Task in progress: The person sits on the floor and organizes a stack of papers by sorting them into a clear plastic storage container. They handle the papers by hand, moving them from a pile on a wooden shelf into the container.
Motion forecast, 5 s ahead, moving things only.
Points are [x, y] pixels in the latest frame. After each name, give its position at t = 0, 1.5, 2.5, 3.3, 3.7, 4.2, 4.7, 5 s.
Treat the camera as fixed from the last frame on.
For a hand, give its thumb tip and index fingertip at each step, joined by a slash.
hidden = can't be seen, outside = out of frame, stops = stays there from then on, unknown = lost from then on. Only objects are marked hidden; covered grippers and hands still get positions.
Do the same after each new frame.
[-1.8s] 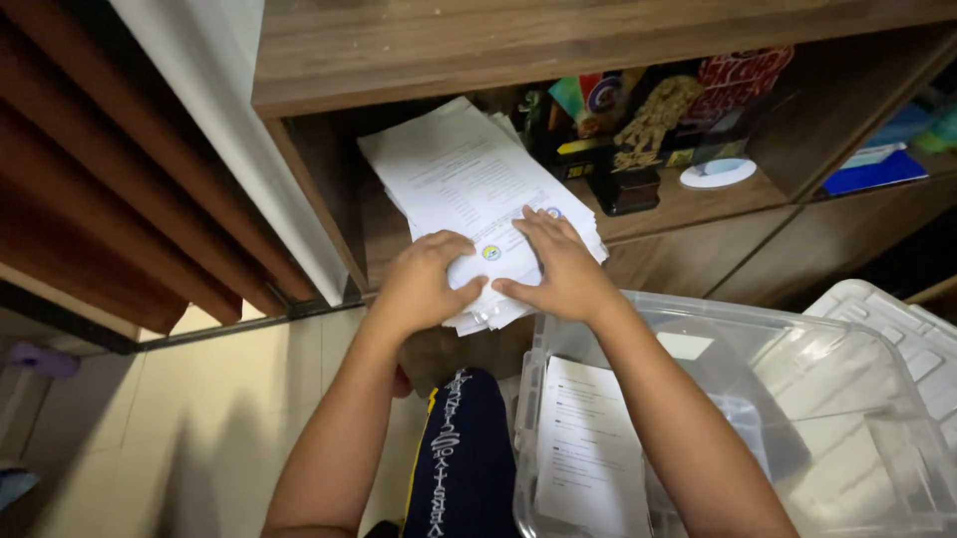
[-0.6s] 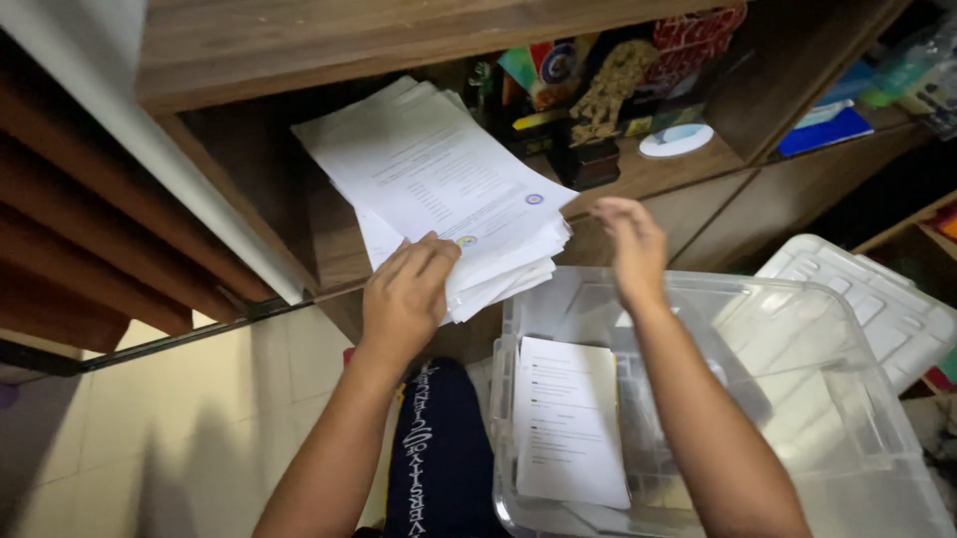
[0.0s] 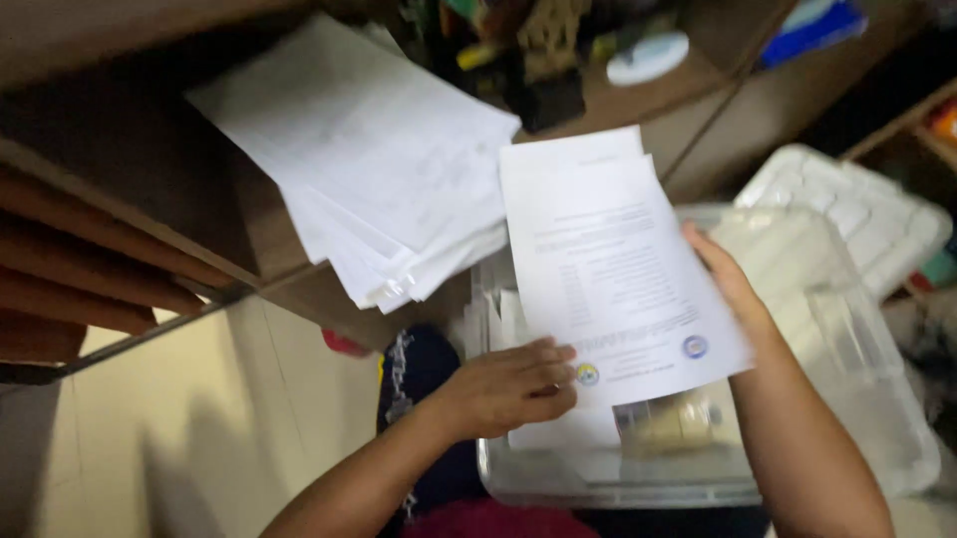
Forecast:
printed sheet with two round seals: [616, 276] [538, 355] stops
printed form with small yellow seal: [381, 149] [381, 149] [373, 145] [363, 117] [378, 125] [377, 126] [388, 135] [473, 193]
left hand: [552, 401]/[570, 395] [495, 372]/[486, 323] [440, 246]/[390, 201] [434, 236]/[394, 186] [457, 227]/[421, 184] [449, 234]/[424, 191] [409, 241]/[423, 233] [437, 302]/[447, 304]
right hand: [686, 229]/[655, 233] [521, 305]/[519, 314] [483, 168]/[505, 116] [497, 132]/[496, 101] [522, 137]/[523, 109] [530, 134]/[540, 95] [551, 108]/[557, 109] [571, 157]/[562, 157]

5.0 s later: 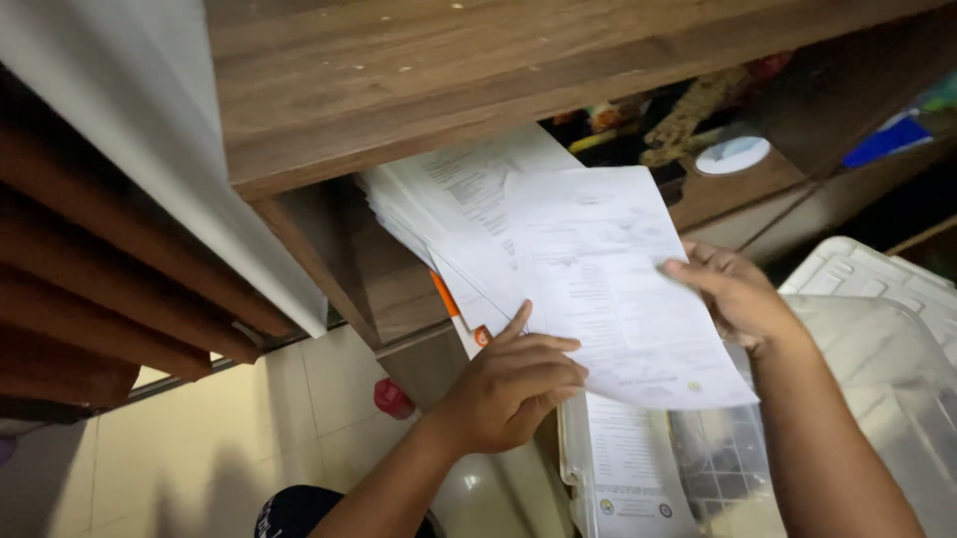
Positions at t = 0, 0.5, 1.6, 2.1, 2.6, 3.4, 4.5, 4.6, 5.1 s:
printed form with small yellow seal: [621, 287] [686, 391] [625, 434] [625, 434] [625, 434] [625, 434] hidden hidden hidden
printed sheet with dense text blocks: [476, 194] [476, 194] [476, 194] [529, 162] [524, 161] [646, 250] [578, 458] [574, 467] [583, 465]
left hand: [571, 390]/[575, 392] [579, 439]/[584, 398] [557, 429]/[553, 405] [567, 266]/[552, 248] [562, 271]/[548, 247] [587, 325]/[591, 322] [544, 411]/[546, 382] [551, 404]/[552, 380] [560, 428]/[571, 413]
right hand: [674, 256]/[656, 254] [709, 414]/[709, 410] [640, 376]/[636, 373] [644, 175]/[653, 173] [655, 190]/[667, 184] [798, 272]/[797, 250] [601, 441]/[605, 436] [591, 445]/[620, 438] [584, 426]/[601, 404]

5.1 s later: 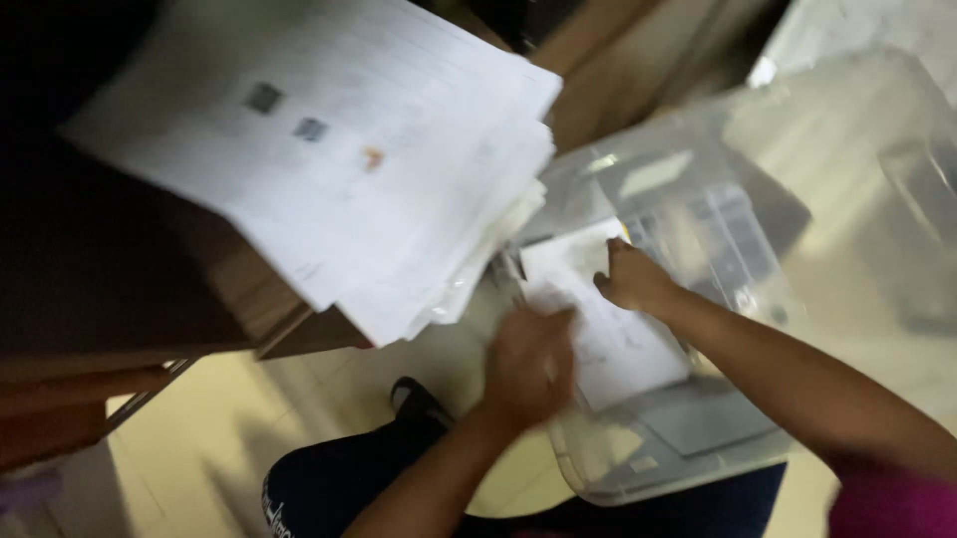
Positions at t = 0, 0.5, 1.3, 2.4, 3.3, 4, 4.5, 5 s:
printed sheet with dense text blocks: [606, 317] [641, 326] [641, 326] [641, 326] [641, 326] hidden hidden hidden
sheet with three small pictures: [344, 127] [386, 23] [344, 24] [723, 429] [612, 295] [594, 307] [568, 375] [568, 375]
table sheet with two header logos: hidden hidden hidden [390, 210] [390, 210] [390, 210] [390, 210] [319, 49]
left hand: [563, 338]/[572, 315] [445, 188]/[336, 110] [458, 185]/[331, 111] [610, 320]/[621, 285] [541, 338]/[514, 283] [536, 342]/[507, 287] [561, 345]/[512, 292] [447, 184]/[370, 133]
right hand: [598, 278]/[613, 246] outside [517, 99]/outside [879, 228]/[778, 197] [648, 271]/[647, 264] [616, 313]/[628, 272] [618, 287]/[616, 254] outside

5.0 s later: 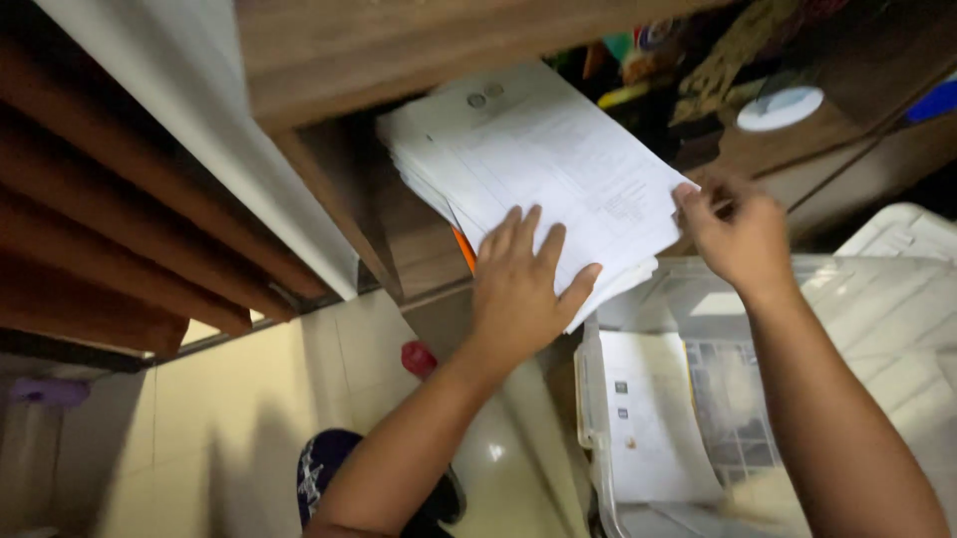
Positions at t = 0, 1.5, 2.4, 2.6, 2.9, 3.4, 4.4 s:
table sheet with two header logos: [561, 179] [710, 408] [627, 445] [624, 451] [625, 463] [654, 420] [654, 420]
text sheet with one header logo: hidden [522, 245] [522, 245] [522, 245] [522, 245] [522, 245] [524, 190]
left hand: [593, 269]/[557, 226] [654, 441]/[658, 400] [598, 422]/[588, 367] [597, 424]/[588, 369] [611, 436]/[592, 377] [615, 317]/[592, 264] [594, 304]/[559, 257]
right hand: [686, 193]/[699, 191] [774, 399]/[772, 366] [650, 437]/[674, 431] [630, 451]/[651, 459] [648, 438]/[665, 445] [692, 225]/[701, 206] [634, 170]/[649, 157]

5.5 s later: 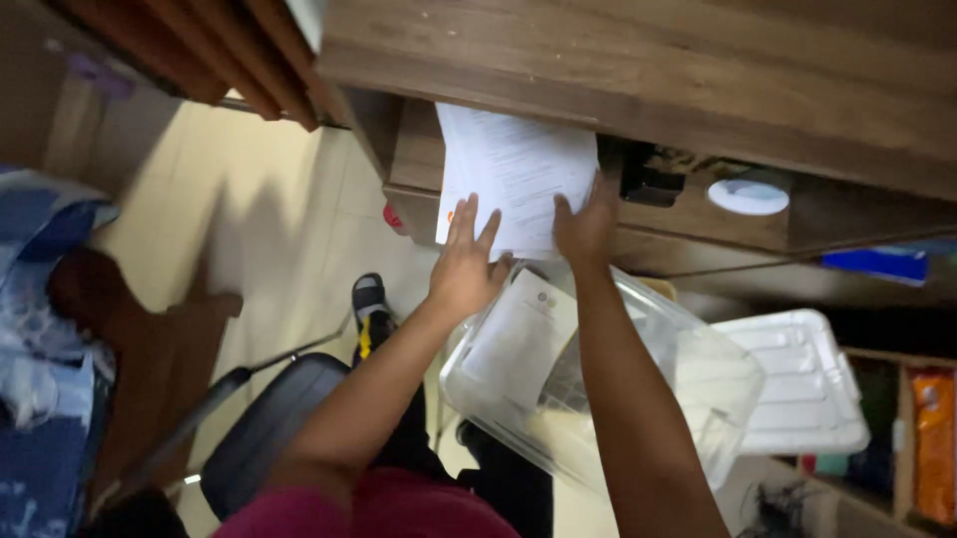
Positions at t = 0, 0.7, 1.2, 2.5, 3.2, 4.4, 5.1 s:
text sheet with one header logo: [520, 176] [508, 190] [516, 244] [537, 357] [500, 326] [506, 355] [506, 355]
white sheet with printed list: hidden hidden hidden hidden hidden [515, 206] [569, 312]
left hand: [509, 259]/[496, 211] [473, 244]/[457, 220] [474, 255]/[473, 242] [408, 371]/[403, 337] [413, 377]/[403, 349] [502, 254]/[465, 197] [496, 378]/[515, 345]
right hand: [555, 200]/[588, 169] [540, 226]/[551, 237] [533, 310]/[528, 311] [555, 372]/[558, 368] [505, 355]/[516, 342] [518, 359]/[515, 348] [588, 378]/[600, 348]

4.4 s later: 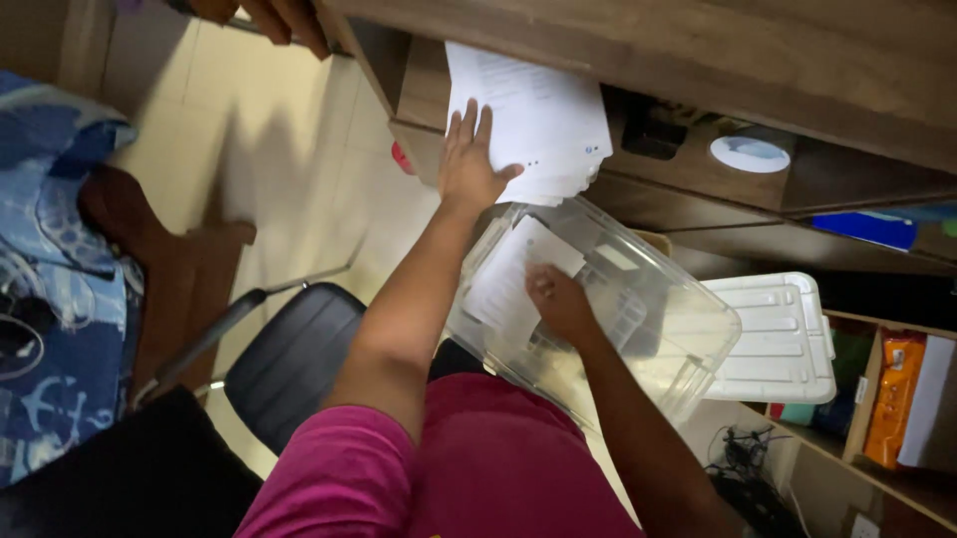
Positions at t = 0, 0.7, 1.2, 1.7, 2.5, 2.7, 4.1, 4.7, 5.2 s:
white sheet with printed list: [535, 117] [586, 232] [532, 289] [528, 248] [529, 246] [524, 247] [505, 307] stops
left hand: [520, 169]/[483, 106] [508, 296]/[529, 263] [491, 311]/[510, 294] [472, 269]/[441, 243] [478, 285]/[444, 260] [480, 286]/[447, 260] [478, 266]/[470, 228] [484, 252]/[476, 227] [488, 223]/[491, 225]
right hand: [530, 281]/[528, 270] [600, 303]/[614, 275] [576, 289]/[568, 294] [539, 296]/[538, 294] [542, 256]/[552, 254] [533, 259]/[549, 252] [582, 202]/[593, 187] [580, 202]/[589, 191] [547, 226]/[572, 200]

